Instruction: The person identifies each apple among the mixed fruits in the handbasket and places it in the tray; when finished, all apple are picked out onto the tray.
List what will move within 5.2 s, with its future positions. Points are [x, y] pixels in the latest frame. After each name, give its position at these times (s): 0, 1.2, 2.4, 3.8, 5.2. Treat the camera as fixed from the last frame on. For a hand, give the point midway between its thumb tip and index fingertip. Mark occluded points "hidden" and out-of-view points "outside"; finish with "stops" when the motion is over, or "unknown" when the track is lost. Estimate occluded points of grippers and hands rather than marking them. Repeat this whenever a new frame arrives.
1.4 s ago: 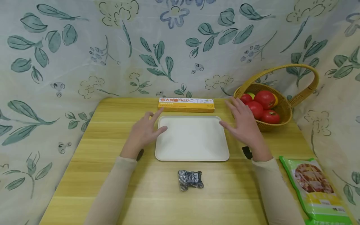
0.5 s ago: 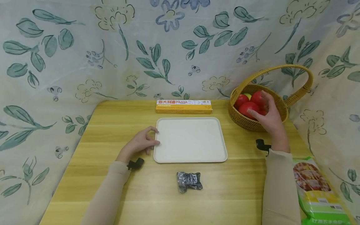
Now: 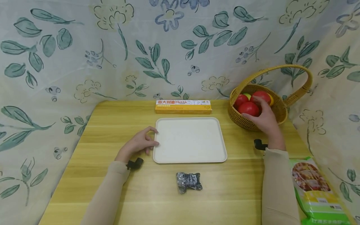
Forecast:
red apple: [249, 111] [250, 111] [253, 105] [172, 123] [168, 125]
right hand: [252, 104] [252, 107] [256, 101] [173, 120] [187, 114]

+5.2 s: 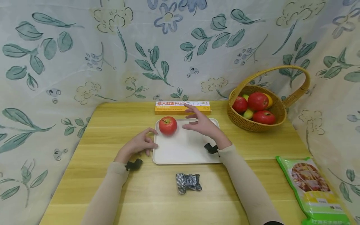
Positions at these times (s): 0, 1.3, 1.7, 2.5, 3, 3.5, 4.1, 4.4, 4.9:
red apple: [258, 102] [258, 102] [257, 101] [258, 101] [257, 100] [258, 100] [254, 101] [252, 102] [239, 108]
right hand: [186, 115] [261, 94] [264, 92] [261, 93] [259, 95] [261, 94] [258, 94] [255, 96] [245, 103]

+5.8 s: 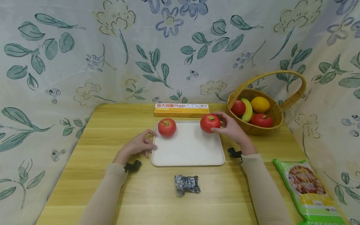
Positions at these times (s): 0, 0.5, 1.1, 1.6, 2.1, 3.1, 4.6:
right hand: [215, 121] [212, 124] [210, 126] [210, 126] [221, 120] [263, 105] [254, 115]

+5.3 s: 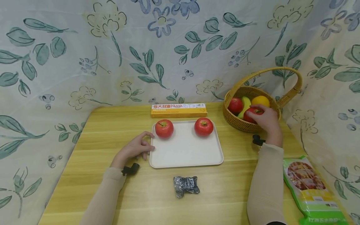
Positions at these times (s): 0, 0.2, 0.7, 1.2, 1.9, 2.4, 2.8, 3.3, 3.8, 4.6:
red apple: [253, 115] [252, 113] [248, 111] [247, 110] [232, 108] [204, 115] [183, 129] [172, 147] [172, 150] [169, 152]
right hand: [253, 108] [253, 105] [250, 100] [248, 103] [233, 103] [206, 111] [183, 126] [169, 145] [171, 150] [172, 150]

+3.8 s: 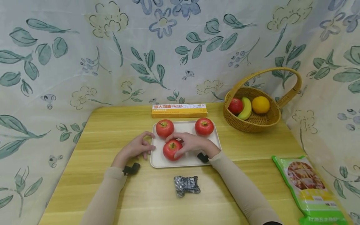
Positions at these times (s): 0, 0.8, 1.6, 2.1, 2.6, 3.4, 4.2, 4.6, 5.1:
right hand: [172, 150] [173, 150] [173, 148] [192, 130] [228, 109] [251, 95] [241, 97] [239, 99] [238, 102]

